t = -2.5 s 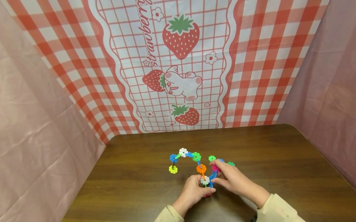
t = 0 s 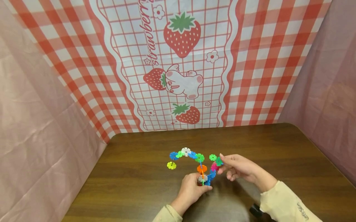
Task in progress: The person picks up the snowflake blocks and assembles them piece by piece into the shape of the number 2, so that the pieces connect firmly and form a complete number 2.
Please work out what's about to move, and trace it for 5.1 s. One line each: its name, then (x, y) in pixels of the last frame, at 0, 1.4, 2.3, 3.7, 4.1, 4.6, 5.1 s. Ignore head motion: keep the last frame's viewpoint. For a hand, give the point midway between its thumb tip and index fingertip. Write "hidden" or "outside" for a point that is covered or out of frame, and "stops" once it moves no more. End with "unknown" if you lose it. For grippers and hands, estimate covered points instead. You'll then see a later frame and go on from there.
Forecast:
multicolored snowflake block chain: (202, 169) (196, 165) (197, 166) (200, 167) (201, 168) (202, 169) (194, 165)
dark green snowflake block: (219, 162) (212, 159) (213, 159) (218, 161) (218, 162) (219, 162) (210, 157)
blue snowflake block: hidden (221, 161) (221, 158) (220, 155) (219, 156) (219, 157) (211, 150)
right hand: (221, 161) (223, 158) (223, 154) (217, 158) (217, 160) (217, 160) (220, 149)

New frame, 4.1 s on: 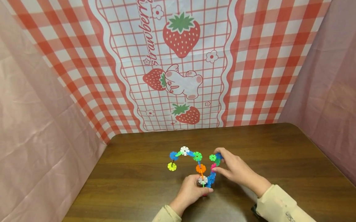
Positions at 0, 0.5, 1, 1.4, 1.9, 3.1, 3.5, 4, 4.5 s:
multicolored snowflake block chain: (201, 168) (202, 169) (194, 165) (193, 165) (194, 166) (199, 169) (201, 170) stops
dark green snowflake block: (217, 162) (219, 163) (210, 157) (210, 157) (211, 158) (218, 162) (218, 165) (219, 165) (221, 165)
blue snowflake block: (219, 156) (219, 158) (211, 151) (211, 151) (213, 151) (221, 157) (221, 158) (223, 159) (224, 161)
light green snowflake block: (212, 158) (212, 158) (212, 158) (212, 158) (219, 164) (226, 153) (225, 155) (227, 154) (228, 155)
left hand: (213, 188) (213, 188) (207, 183) (206, 183) (206, 184) (209, 187) stops
right hand: (216, 160) (217, 160) (220, 149) (218, 160) (222, 163) (227, 149) stops

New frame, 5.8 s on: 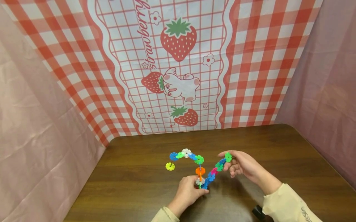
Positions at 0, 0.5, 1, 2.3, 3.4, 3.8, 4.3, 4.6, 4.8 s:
multicolored snowflake block chain: (200, 171) (201, 171) (201, 172) (201, 172) (199, 167) (199, 166) (200, 166) (200, 165) (197, 165)
dark green snowflake block: (219, 166) (220, 167) (220, 167) (220, 168) (219, 160) (217, 157) stops
blue snowflake block: (223, 162) (223, 162) (223, 162) (224, 163) (221, 154) (219, 150) stops
light green snowflake block: (228, 157) (228, 158) (229, 157) (228, 158) (224, 147) (221, 144) (220, 143) (219, 142) (223, 142)
left hand: (209, 188) (210, 189) (210, 188) (209, 188) (213, 184) (214, 183) (211, 182) (212, 178) (212, 177)
right hand: (226, 153) (226, 154) (226, 154) (230, 156) (219, 172) (214, 181) (214, 180) stops

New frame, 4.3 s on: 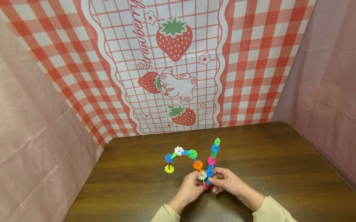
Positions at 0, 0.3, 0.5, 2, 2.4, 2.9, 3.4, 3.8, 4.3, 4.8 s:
multicolored snowflake block chain: (198, 165) (198, 165) (195, 164) (197, 166) (198, 165) (198, 166) (197, 166) (199, 166) (203, 168) (205, 169)
dark green snowflake block: (214, 154) (214, 153) (216, 154) (221, 161) (221, 161) (220, 160) (220, 161) (221, 163) (226, 172) (229, 178)
blue snowflake block: (215, 148) (215, 147) (218, 147) (223, 156) (223, 155) (223, 155) (223, 156) (224, 158) (230, 168) (234, 175)
light green snowflake block: (217, 142) (217, 141) (221, 141) (227, 150) (227, 149) (227, 149) (226, 150) (228, 152) (234, 163) (240, 171)
left hand: (209, 181) (210, 177) (210, 176) (210, 186) (210, 187) (214, 184) (212, 185) (213, 187) (213, 192) (212, 194)
right hand: (212, 179) (212, 176) (212, 176) (214, 183) (215, 182) (216, 182) (214, 183) (215, 183) (219, 191) (224, 196)

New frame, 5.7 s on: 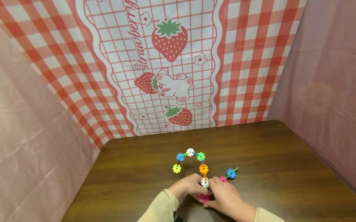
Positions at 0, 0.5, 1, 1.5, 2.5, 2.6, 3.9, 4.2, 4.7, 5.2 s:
dark green snowflake block: (227, 177) (227, 176) (229, 175) (227, 173) (225, 174) (225, 174) (229, 178) (230, 179) (234, 180) hidden
blue snowflake block: (231, 174) (231, 172) (233, 171) (230, 170) (229, 170) (227, 169) (233, 174) (234, 176) (238, 178) (239, 177)
light green snowflake block: (236, 169) (236, 168) (238, 167) (234, 165) (232, 166) (231, 165) (238, 170) (240, 171) (244, 176) (244, 175)
left hand: (213, 193) (214, 191) (213, 189) (213, 185) (211, 189) (211, 190) (212, 191) (209, 189) (204, 194) (202, 199)
right hand: (209, 197) (209, 197) (212, 196) (211, 195) (211, 201) (211, 202) (210, 203) (209, 202) (215, 193) (217, 192)

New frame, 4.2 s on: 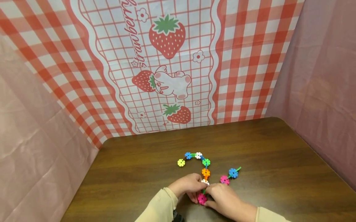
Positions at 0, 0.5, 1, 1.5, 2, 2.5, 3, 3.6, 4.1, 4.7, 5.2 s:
multicolored snowflake block chain: (206, 173) (206, 172) (206, 171) (206, 170) (205, 167) (205, 166) (205, 166) (206, 165) stops
light green snowflake block: (239, 169) (243, 173) (243, 173) (240, 172) (244, 174) (242, 173) (242, 173) (244, 174) (244, 175) hidden hidden
left hand: (208, 187) (204, 193) (202, 197) (203, 193) (202, 188) (203, 185) (204, 187) (206, 190) (206, 188) (204, 186) (206, 181)
right hand: (208, 200) (214, 191) (216, 190) (212, 190) (211, 186) (210, 185) (211, 185) (212, 185) (211, 186) (233, 174) (235, 176)

